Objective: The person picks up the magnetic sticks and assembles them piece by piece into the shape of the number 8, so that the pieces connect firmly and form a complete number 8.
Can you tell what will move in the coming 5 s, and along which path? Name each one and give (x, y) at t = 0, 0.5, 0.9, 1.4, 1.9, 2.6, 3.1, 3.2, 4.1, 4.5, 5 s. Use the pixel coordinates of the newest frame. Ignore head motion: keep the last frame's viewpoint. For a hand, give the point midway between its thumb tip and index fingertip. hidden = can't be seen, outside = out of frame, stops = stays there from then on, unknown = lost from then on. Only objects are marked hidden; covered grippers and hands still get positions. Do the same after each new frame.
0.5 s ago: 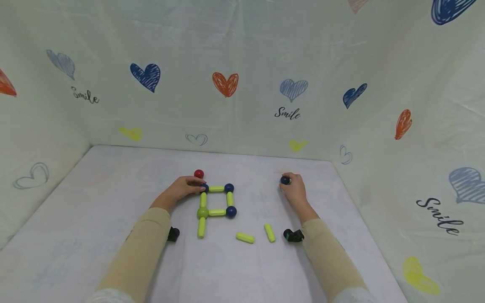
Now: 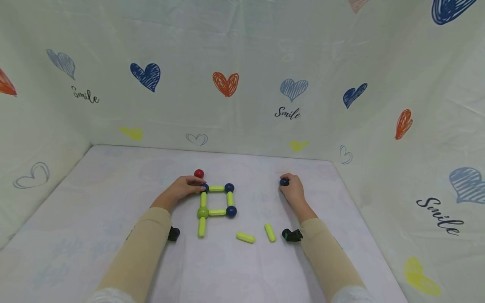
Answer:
dark blue magnetic ball: (284, 181) (281, 182) (277, 183) (267, 183) (256, 189) (242, 200) (234, 209) (232, 211) (221, 225) (217, 229) (210, 236)
right hand: (280, 184) (276, 184) (271, 183) (260, 185) (249, 191) (235, 203) (226, 213) (224, 215) (212, 229) (208, 234) (202, 242)

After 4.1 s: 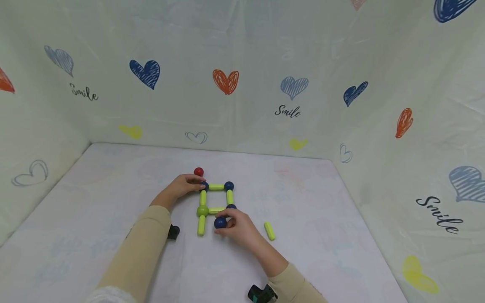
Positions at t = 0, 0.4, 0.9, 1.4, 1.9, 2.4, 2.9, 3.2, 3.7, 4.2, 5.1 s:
dark blue magnetic ball: (221, 223) (216, 227) (210, 235) (205, 240) (203, 242) stops
right hand: (212, 227) (208, 232) (202, 241) (198, 245) (195, 247) (193, 246) (193, 245) (193, 245) (208, 238) (224, 231) (235, 238)

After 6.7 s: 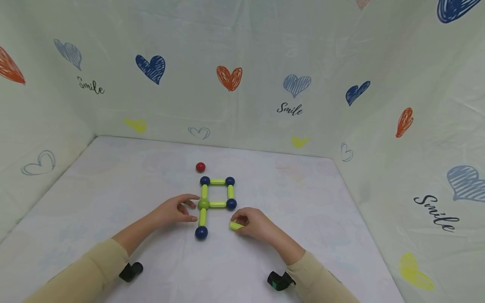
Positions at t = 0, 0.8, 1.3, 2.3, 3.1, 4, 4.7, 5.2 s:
lime green magnetic stick: (237, 226) (225, 228) (220, 230) (216, 233) stops
left hand: (195, 211) (196, 220) (200, 227) (202, 233) (201, 233) (196, 220) (192, 195) (189, 184)
right hand: (231, 230) (218, 231) (212, 233) (210, 237) (209, 237) (217, 205) (211, 185) (204, 176)

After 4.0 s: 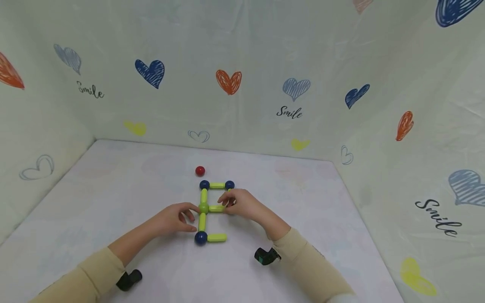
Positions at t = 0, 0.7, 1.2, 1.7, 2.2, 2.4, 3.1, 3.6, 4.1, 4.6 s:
red magnetic ball: (200, 171) (200, 171) (200, 171) (200, 171) (201, 171) (200, 171) (203, 171) (208, 170) (212, 175) (218, 182)
left hand: (195, 224) (191, 199) (188, 188) (189, 180) (185, 175) (185, 175) (185, 177) (190, 179) (193, 184) (194, 194)
right hand: (217, 209) (210, 188) (204, 179) (200, 174) (196, 171) (195, 171) (198, 170) (202, 170) (206, 175) (212, 184)

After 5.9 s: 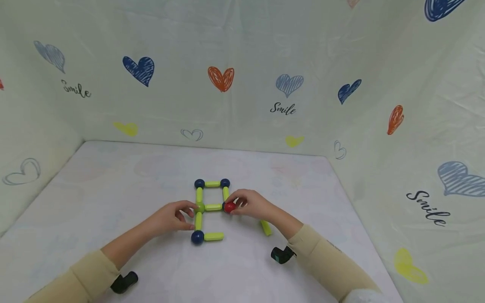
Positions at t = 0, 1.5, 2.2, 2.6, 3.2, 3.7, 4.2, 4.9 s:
red magnetic ball: (230, 207) (233, 228) (230, 234) stops
left hand: (194, 222) (197, 240) stops
right hand: (225, 210) (226, 233) (225, 238) (224, 238) (224, 238) (234, 232) (251, 220) (262, 221)

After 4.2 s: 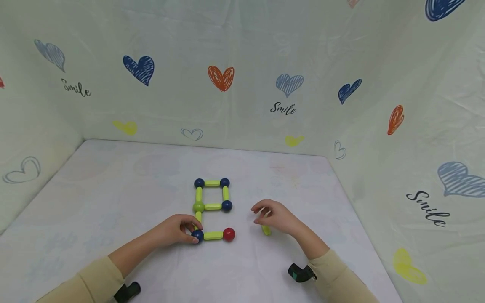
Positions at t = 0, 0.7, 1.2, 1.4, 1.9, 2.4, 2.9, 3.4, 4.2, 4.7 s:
lime green magnetic stick: (266, 229) (266, 229) (265, 227) (265, 227) (265, 226) (264, 225) (256, 221) (248, 219) (235, 215) (232, 216)
right hand: (250, 219) (262, 220) (261, 224) (260, 225) (258, 226) (258, 224) (250, 221) (241, 219) (228, 216) (224, 213)

